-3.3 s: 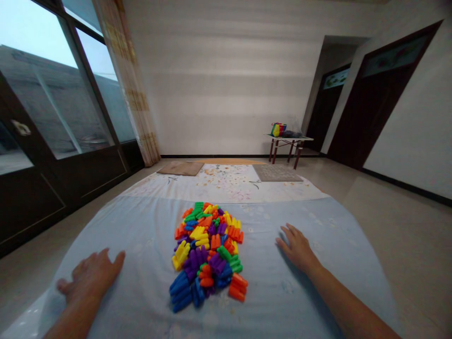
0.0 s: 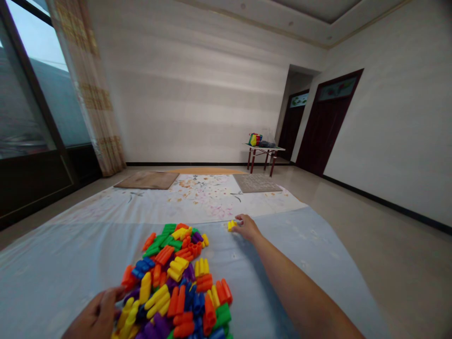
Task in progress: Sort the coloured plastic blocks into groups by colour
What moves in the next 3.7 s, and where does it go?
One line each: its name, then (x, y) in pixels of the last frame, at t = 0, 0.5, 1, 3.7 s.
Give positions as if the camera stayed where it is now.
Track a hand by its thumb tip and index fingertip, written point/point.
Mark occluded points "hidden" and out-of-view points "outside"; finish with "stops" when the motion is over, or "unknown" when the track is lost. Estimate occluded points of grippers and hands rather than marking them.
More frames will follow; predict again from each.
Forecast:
right hand: (233, 230)/(233, 221) (241, 231)/(240, 223) (256, 254)/(255, 244) (248, 237)/(244, 229)

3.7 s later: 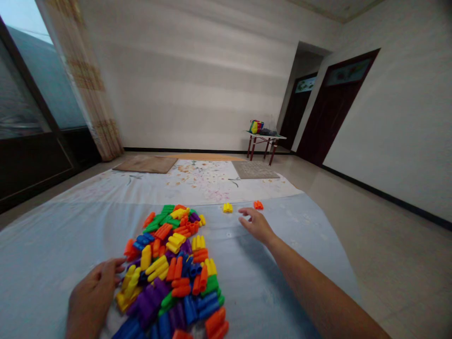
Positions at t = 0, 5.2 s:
orange plastic block: (201, 280) (262, 213)
right hand: (242, 218)/(238, 212) (261, 214)/(262, 207)

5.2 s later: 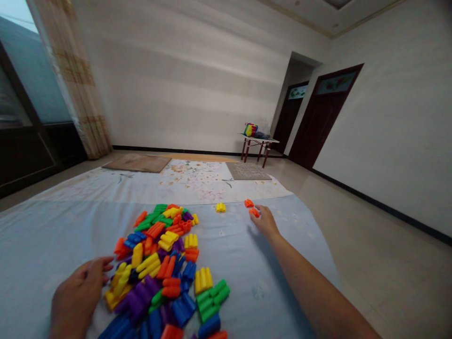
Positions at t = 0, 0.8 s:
right hand: (253, 214)/(254, 207) (253, 221)/(253, 218)

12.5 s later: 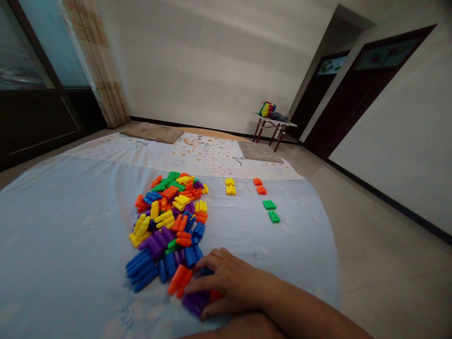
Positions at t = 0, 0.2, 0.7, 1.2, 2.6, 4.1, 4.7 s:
orange plastic block: (215, 296) (223, 256) (233, 242) (243, 225) (268, 185) (258, 178) (258, 178)
purple plastic block: (196, 301) (208, 256) (215, 236) (215, 236) hidden (214, 237) (213, 237)
blue plastic block: (206, 273) (213, 256) (228, 224) (228, 224) (228, 224) (217, 212) (233, 208)
blue plastic block: (194, 256) (203, 233) (209, 225) (209, 225) (209, 225) (225, 226) (225, 224)
left hand: outside outside (276, 322)/(270, 315) (261, 317)/(264, 310) (231, 252)/(232, 241) (242, 268)/(242, 256) (162, 203)/(158, 194)
right hand: (203, 322)/(184, 294) (210, 273)/(202, 247) (229, 253)/(233, 237) (242, 231)/(244, 217) (267, 188)/(269, 180) (223, 214)/(220, 211) (234, 213)/(235, 205)

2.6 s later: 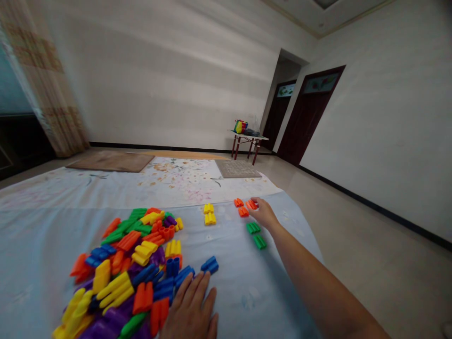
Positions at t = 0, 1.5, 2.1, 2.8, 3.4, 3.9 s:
orange plastic block: (251, 205) (239, 200) stops
blue plastic block: (210, 266) (196, 254) (216, 242) (215, 245) (214, 243) (214, 238)
blue plastic block: (184, 276) (207, 270) stops
left hand: (216, 311)/(216, 291) (231, 332)/(230, 311) (114, 265)/(111, 250) (75, 276)/(92, 263) (67, 278)/(85, 265) (65, 280)/(86, 262)
right hand: (250, 210)/(250, 200) (202, 256)/(199, 253) (216, 249)/(217, 238) (218, 250)/(219, 245) (216, 248)/(218, 242) (216, 245)/(218, 240)

